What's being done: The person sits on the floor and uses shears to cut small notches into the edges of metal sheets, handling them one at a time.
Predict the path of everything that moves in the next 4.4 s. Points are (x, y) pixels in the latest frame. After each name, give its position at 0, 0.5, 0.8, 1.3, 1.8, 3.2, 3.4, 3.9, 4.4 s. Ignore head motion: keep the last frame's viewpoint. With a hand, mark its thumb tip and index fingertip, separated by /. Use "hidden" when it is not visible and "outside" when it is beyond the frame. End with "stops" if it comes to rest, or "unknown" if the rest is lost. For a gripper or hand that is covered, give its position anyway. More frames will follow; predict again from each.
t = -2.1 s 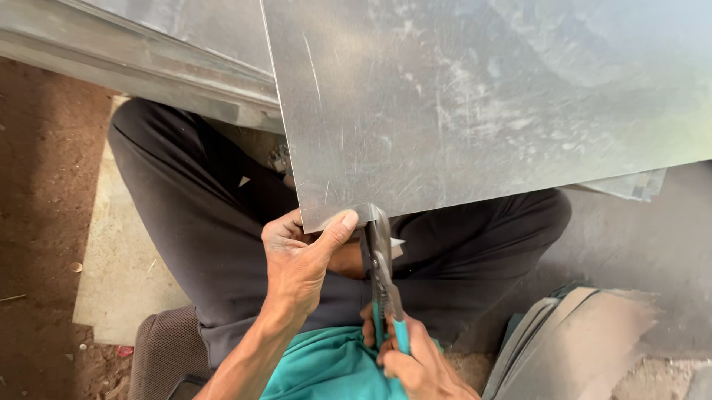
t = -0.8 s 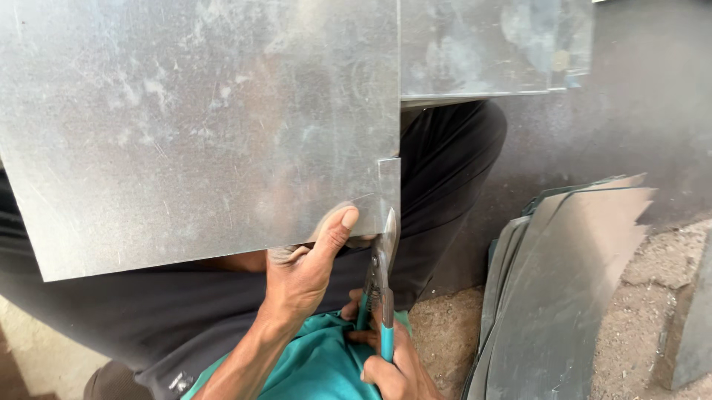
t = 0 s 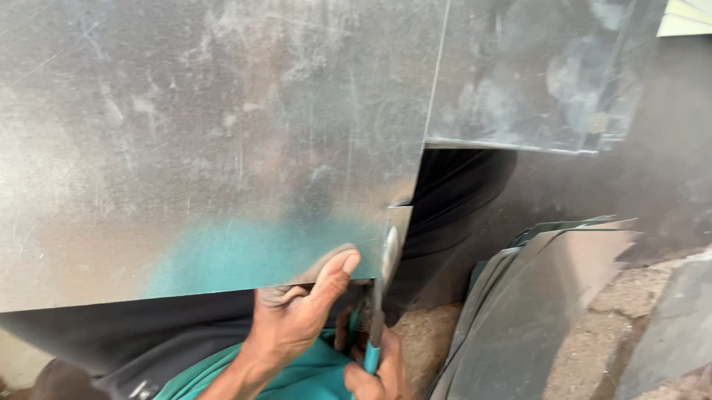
teal-handled metal shears: (376, 300) (374, 299) (344, 282) (401, 281) (282, 294) (273, 306) (272, 306) (307, 303) (368, 283)
galvanized metal sheet with notches: (217, 139) (206, 134) (86, 80) (104, 28) (17, 14) (148, 41) (169, 31) (129, 41) (76, 16)
left hand: (343, 276)/(345, 256) (342, 281)/(346, 260) (165, 249)/(173, 246) (221, 292)/(223, 244) (35, 346)/outside (146, 297)/(133, 232) (163, 301)/(145, 232) (143, 304)/(157, 260) (195, 249)/(144, 231)
right hand: (357, 367)/(365, 318) (346, 358)/(337, 327) (385, 349)/(395, 313) (388, 346)/(377, 329) (327, 378)/(282, 313) outside/(285, 341) (293, 392)/(269, 356) (331, 380)/(327, 361) (375, 350)/(363, 337)

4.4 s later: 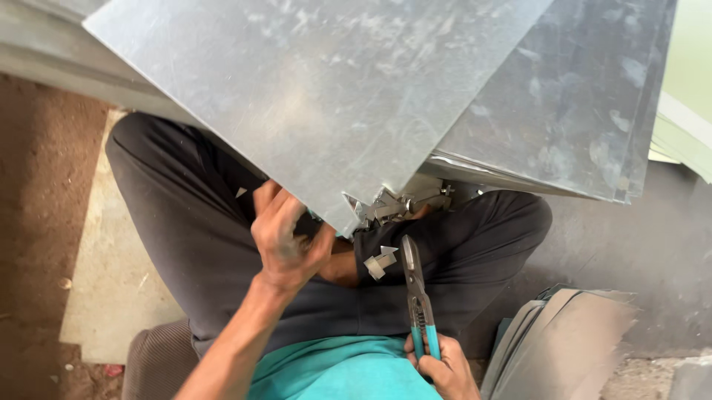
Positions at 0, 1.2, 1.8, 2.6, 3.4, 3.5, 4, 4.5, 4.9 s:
teal-handled metal shears: (418, 300) (468, 299) (467, 311) (439, 319) (383, 313) (388, 327) (395, 335) stops
galvanized metal sheet with notches: (323, 72) (405, 124) (407, 128) (442, 141) (471, 101) (470, 104) (575, 227) (619, 376) outside
left hand: (340, 219)/(326, 195) (461, 248)/(458, 252) (465, 249)/(462, 246) (310, 227)/(305, 215) (327, 241)/(321, 223) (334, 208)/(341, 202) (427, 199)/(429, 225) (549, 388)/(525, 395) (468, 335)/(432, 343)
right hand: (424, 359)/(410, 350) (454, 366)/(441, 329) (445, 368)/(436, 348) (445, 390)/(432, 348) (421, 360)/(419, 332) (430, 363)/(422, 339) (556, 357)/(552, 359) outside (457, 378)/(462, 375)

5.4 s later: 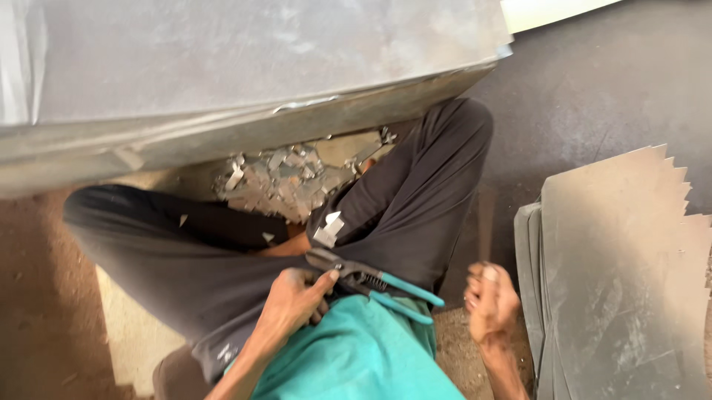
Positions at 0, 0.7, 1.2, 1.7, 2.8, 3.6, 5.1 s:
teal-handled metal shears: (365, 280) (331, 255) (300, 150) (339, 219) (317, 114) (266, 129) (262, 132)
thin metal file: (486, 231) (340, 239) (299, 133) (344, 117) (360, 93) (264, 118) (257, 123)
left hand: (334, 273)/(328, 298) (289, 246)/(282, 230) (250, 157)/(316, 161) (351, 182)/(361, 167) (283, 123)/(275, 160) (234, 123)/(221, 174) (222, 111)/(203, 177)
right hand: (490, 270)/(472, 269) (339, 292)/(358, 287) (281, 240)/(295, 195) (320, 198)/(331, 172) (381, 140)/(384, 123) (303, 170)/(296, 144) (290, 178)/(283, 151)

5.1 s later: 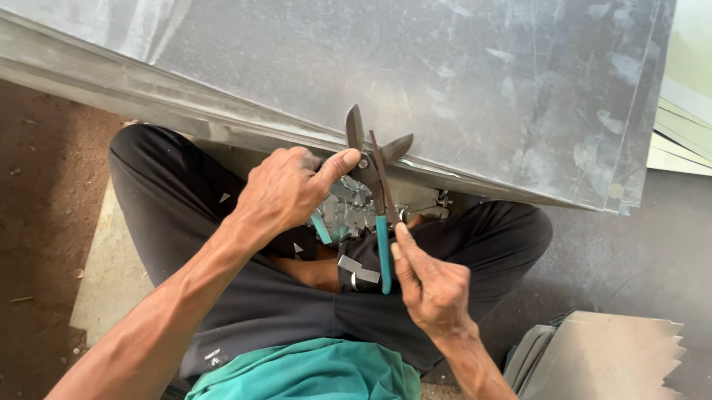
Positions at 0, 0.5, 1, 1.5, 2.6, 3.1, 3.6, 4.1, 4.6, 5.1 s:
teal-handled metal shears: (370, 178) (370, 181) (372, 177) (374, 178) (381, 177) (380, 181) (381, 184) (425, 221) (369, 173) (355, 166)
thin metal file: (384, 181) (397, 150) (407, 130) (386, 156) (411, 150) (442, 117) (436, 146) (483, 192) (406, 170) (369, 173)
left hand: (356, 156)/(300, 204) (355, 163)/(299, 204) (359, 158)/(312, 202) (361, 161)/(306, 209) (365, 159)/(311, 208) (365, 163)/(314, 211) (364, 170)/(323, 215) (436, 217)/(421, 220) (351, 166)/(335, 172) (334, 145)/(302, 197)
right hand: (394, 248)/(401, 222) (401, 230)/(406, 199) (414, 215)/(423, 186) (395, 226)/(399, 198) (417, 226)/(424, 200) (439, 189)/(445, 164) (429, 216)/(434, 193) (435, 281)/(422, 267) (416, 235)/(427, 203) (389, 241)/(392, 214)

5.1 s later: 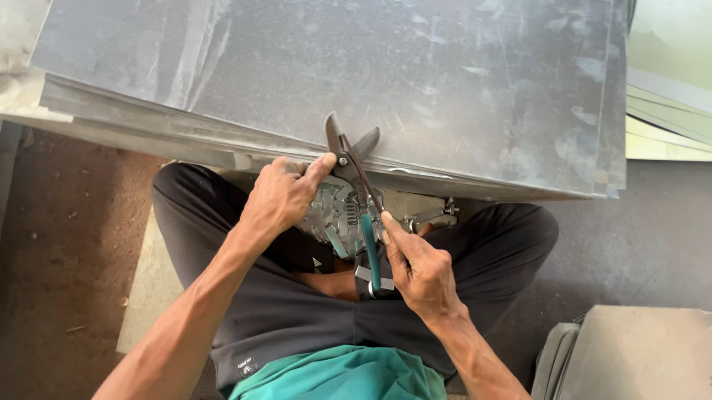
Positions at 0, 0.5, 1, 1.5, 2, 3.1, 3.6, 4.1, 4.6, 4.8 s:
teal-handled metal shears: (352, 173) (352, 169) (349, 167) (348, 173) (380, 255) (367, 264) (384, 269) (334, 273) (340, 260) (343, 265)
curved galvanized metal sheet with crease: (334, 61) (334, 61) (334, 61) (334, 61) (334, 61) (337, 71) (309, 84) (320, 105) (328, 99) (328, 99)
thin metal file: (363, 178) (359, 161) (366, 108) (373, 127) (413, 290) (430, 324) stops
left hand: (331, 156)/(306, 203) (334, 151)/(312, 187) (330, 154)/(308, 199) (330, 158)/(308, 200) (355, 245)/(364, 263) (72, 68)/(25, 40) (67, 135)/(82, 160) (220, 248)/(226, 234) (228, 251)/(192, 261) (234, 259)/(205, 262)
right hand: (385, 238)/(385, 212) (383, 215)/(380, 186) (385, 174)/(387, 148) (398, 204)/(399, 179) (399, 331)/(426, 281) (367, 326)/(355, 307) (374, 318)/(360, 305) (372, 317)/(344, 298) (385, 282)/(368, 269) (385, 282)/(381, 278)

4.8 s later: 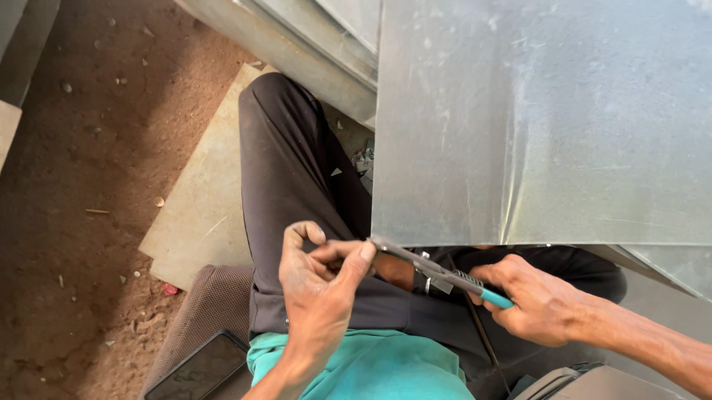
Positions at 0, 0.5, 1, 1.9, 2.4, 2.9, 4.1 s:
teal-handled metal shears: (439, 272) (460, 287) (521, 332) (617, 271) (601, 256) (611, 254) (623, 269)
curved galvanized metal sheet with crease: (562, 117) (599, 114) (472, 95) stops
thin metal file: (487, 342) (487, 342) (487, 342) (487, 342) (475, 335) (661, 342) (659, 258)
left hand: (366, 246)/(326, 236) (420, 122)/(384, 165) (480, 288)/(480, 296) (613, 260)/(581, 282) (608, 248)/(572, 263) (614, 251)/(565, 274) (630, 256)/(575, 278)
right hand: (489, 308)/(480, 300) (499, 354)/(493, 343) (492, 396)/outside (551, 385)/(546, 383) (484, 363)/(497, 352) outside/(663, 382) (652, 327)/(673, 305)

